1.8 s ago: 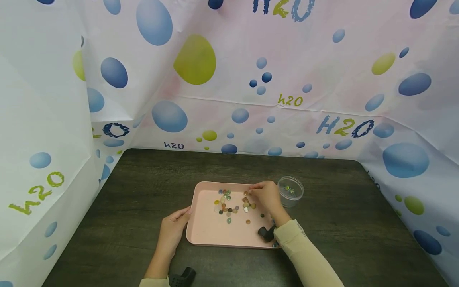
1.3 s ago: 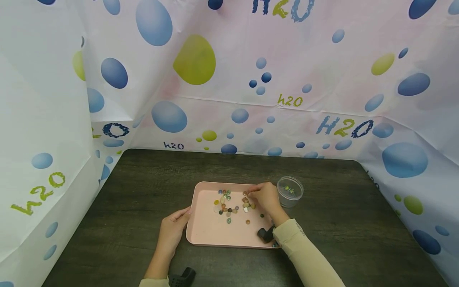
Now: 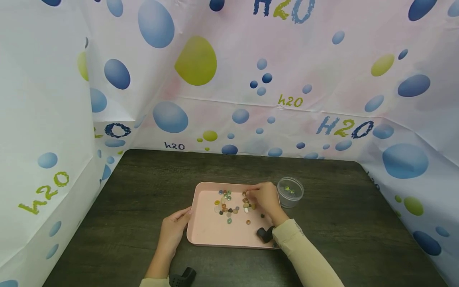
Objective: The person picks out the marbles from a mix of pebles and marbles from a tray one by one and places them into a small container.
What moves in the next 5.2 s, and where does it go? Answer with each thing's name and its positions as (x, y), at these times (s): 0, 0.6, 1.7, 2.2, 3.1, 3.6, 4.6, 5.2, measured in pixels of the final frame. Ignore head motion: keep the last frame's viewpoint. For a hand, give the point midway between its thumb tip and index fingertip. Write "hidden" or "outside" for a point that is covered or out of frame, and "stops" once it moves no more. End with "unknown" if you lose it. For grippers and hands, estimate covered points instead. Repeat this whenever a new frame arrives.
clear amber glass marble: (245, 193) (258, 187) (291, 184) (290, 184) (289, 183) hidden hidden hidden
right hand: (246, 192) (259, 184) (292, 182) (292, 182) (291, 180) (283, 175) (242, 184) (229, 192)

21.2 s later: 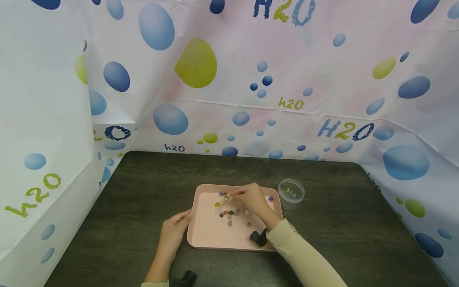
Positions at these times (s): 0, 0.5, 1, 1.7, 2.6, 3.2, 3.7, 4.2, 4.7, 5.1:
orange glass marble: (232, 198) (254, 184) (282, 179) (293, 188) (292, 188) hidden hidden hidden hidden hidden
right hand: (230, 197) (253, 182) (281, 177) (293, 185) (293, 186) (280, 182) (258, 183) (239, 188) (229, 194) (227, 197)

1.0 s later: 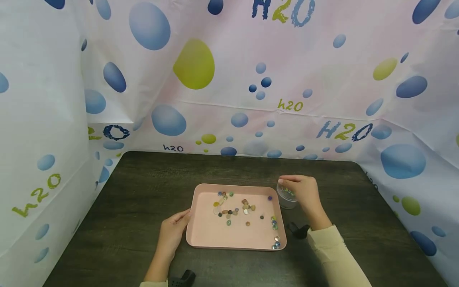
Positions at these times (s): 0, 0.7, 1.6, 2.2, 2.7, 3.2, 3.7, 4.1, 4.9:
orange glass marble: (280, 181) (291, 190) (291, 190) hidden hidden hidden hidden hidden hidden
right hand: (280, 178) (292, 187) (292, 187) (278, 184) (256, 185) (237, 190) (227, 195) (226, 198) (220, 205)

